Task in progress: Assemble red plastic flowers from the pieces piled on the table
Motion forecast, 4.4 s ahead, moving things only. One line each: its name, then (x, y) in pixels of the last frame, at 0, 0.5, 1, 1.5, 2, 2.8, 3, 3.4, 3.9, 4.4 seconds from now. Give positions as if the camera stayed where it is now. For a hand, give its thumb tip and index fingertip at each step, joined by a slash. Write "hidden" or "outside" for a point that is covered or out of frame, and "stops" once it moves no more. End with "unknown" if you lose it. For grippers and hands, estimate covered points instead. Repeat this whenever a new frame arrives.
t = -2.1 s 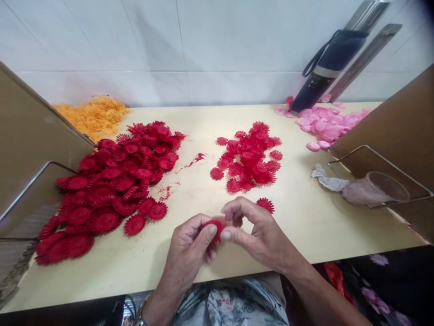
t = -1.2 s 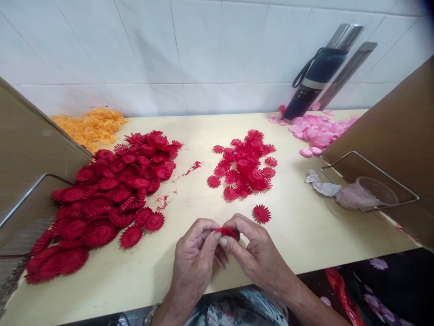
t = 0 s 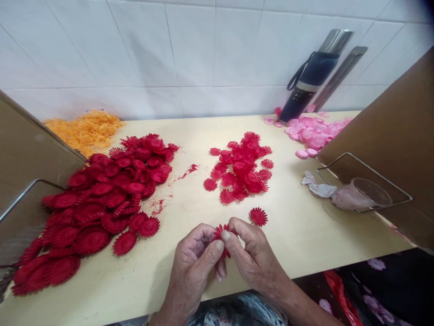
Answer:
red plastic flower piece: (223, 239) (218, 240) (212, 255) (211, 246) (208, 240) (211, 239) (211, 241) (216, 243) (215, 242) (221, 242)
left hand: (224, 239)/(223, 246) (216, 232)/(215, 245) (215, 230)/(212, 258) (209, 238)/(210, 257) (207, 229)/(206, 243) (213, 236)/(212, 247) (213, 237)/(207, 249) (216, 238)/(214, 245) (212, 235)/(206, 244) (219, 237)/(216, 251)
right hand: (223, 232)/(233, 252) (222, 242)/(225, 252) (218, 247)/(220, 250) (250, 202)/(249, 208) (228, 224)/(224, 226) (220, 236)/(219, 244) (220, 240)/(220, 250) (220, 242)/(225, 252) (226, 230)/(232, 240) (226, 248)/(225, 247)

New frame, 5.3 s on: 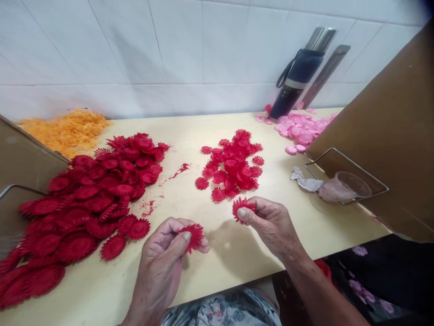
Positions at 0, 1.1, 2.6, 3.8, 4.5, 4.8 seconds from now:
red plastic flower piece: (193, 237) (213, 232) (222, 175) hidden hidden hidden
red plastic flower piece: (249, 212) (249, 212) (249, 212) (249, 210) (229, 226) (224, 225)
left hand: (193, 229)/(186, 234) (212, 227)/(210, 239) (227, 174)/(221, 192) unknown
right hand: (236, 209)/(242, 219) (246, 212)/(248, 224) (261, 197)/(264, 208) (253, 206)/(258, 208) (236, 221)/(236, 228) (229, 221)/(228, 230)

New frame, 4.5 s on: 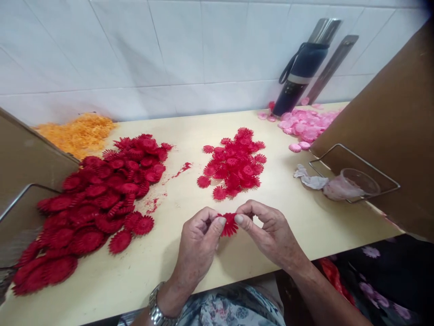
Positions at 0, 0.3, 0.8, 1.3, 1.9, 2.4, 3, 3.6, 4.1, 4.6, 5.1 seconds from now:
left hand: (223, 217)/(222, 229) (219, 216)/(216, 238) (225, 223)/(225, 233) (226, 226)/(224, 232) (225, 226)/(225, 240) (223, 223)/(223, 238) (225, 225)/(223, 239) (222, 223)/(225, 230) (238, 227)/(235, 231) (235, 223)/(233, 242) (233, 227)/(228, 248)
right hand: (235, 218)/(235, 225) (228, 218)/(228, 228) (228, 219)/(229, 225) (228, 222)/(236, 239) (226, 221)/(230, 239) (224, 220)/(231, 238) (231, 222)/(231, 226) (233, 221)/(231, 228) (239, 222)/(242, 233) (238, 233)/(241, 242) (238, 232)/(239, 230)

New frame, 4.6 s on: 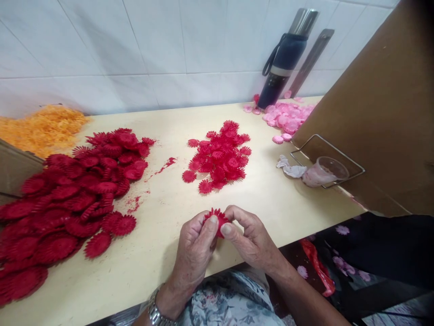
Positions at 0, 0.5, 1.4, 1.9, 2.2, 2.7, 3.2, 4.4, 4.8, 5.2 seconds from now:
red plastic flower piece: (217, 222) (213, 225) (215, 230) (215, 232) (213, 236) (215, 238) (213, 241) hidden hidden hidden
left hand: (217, 215)/(217, 234) (216, 219)/(212, 240) (212, 234)/(217, 235) (209, 237)/(215, 237) (206, 240)/(216, 243) (208, 240)/(214, 242) (209, 243)/(213, 252) (194, 161)/(198, 159) (85, 223)/(95, 220) (15, 296)/(37, 286)
right hand: (220, 225)/(224, 234) (221, 224)/(222, 221) (221, 232)/(216, 239) (220, 232)/(214, 237) (218, 234)/(213, 242) (219, 237)/(213, 244) (219, 241)/(213, 248) (237, 152)/(231, 150) (207, 175)/(199, 166) (195, 181)/(188, 177)

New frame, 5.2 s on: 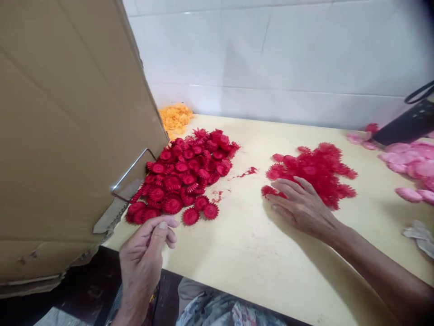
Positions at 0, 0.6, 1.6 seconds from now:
red plastic flower piece: (211, 211) (214, 215) (236, 227)
left hand: (168, 222)/(175, 223) (178, 234)/(183, 227) (235, 226)/(232, 230)
right hand: (280, 197)/(272, 189) (213, 215)/(214, 214) (240, 222)/(245, 233)

